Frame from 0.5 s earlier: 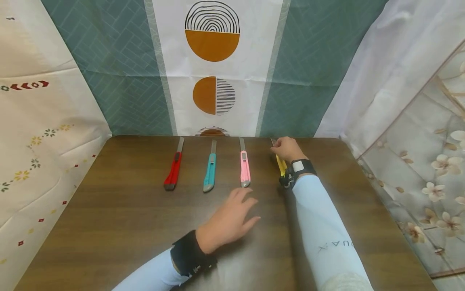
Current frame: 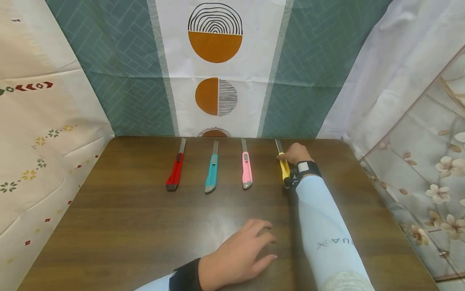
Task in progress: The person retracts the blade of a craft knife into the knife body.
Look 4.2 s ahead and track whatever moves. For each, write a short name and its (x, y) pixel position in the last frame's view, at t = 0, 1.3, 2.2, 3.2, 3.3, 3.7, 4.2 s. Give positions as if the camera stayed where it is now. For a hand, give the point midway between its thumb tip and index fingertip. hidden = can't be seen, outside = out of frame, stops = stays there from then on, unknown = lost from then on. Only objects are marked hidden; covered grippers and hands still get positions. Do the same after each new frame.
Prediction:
yellow craft knife: (284, 165) (249, 172) (244, 172) stops
left hand: (273, 250) (245, 199) stops
right hand: (281, 159) (245, 159) (240, 162) (240, 160) stops

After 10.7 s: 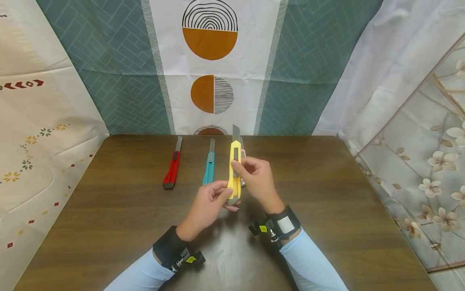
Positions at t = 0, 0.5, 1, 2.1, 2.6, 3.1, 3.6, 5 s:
right hand: (229, 165) (228, 165) (230, 166) (227, 168) (230, 172) (228, 172) (226, 173) (225, 175)

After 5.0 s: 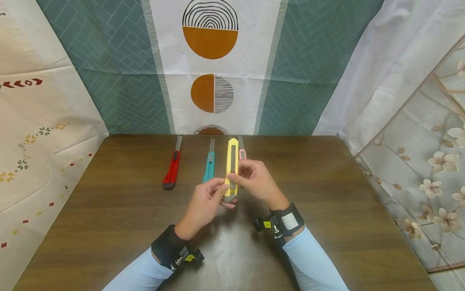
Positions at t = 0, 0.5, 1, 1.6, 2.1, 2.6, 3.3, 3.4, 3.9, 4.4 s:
yellow craft knife: (232, 170) (231, 168) (230, 167) (230, 167) (230, 166) (239, 185) (246, 207) (247, 209) (253, 213) (254, 211)
left hand: (231, 186) (230, 186) (229, 185) (229, 185) (228, 182) (238, 207) (248, 229) (248, 233) (250, 238) (252, 238)
right hand: (225, 175) (225, 177) (225, 178) (224, 178) (226, 173) (235, 188) (244, 204) (245, 206) (249, 213) (249, 209)

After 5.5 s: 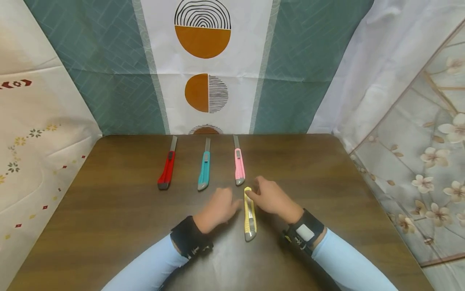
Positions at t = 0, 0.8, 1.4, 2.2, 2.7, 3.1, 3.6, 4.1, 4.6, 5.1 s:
pink craft knife: (239, 162) (239, 159) (237, 160) (231, 163) (230, 169) stops
left hand: (236, 205) (240, 176) (237, 175) (237, 189) (236, 200) stops
right hand: (247, 188) (238, 155) (238, 151) (231, 151) (233, 158) stops

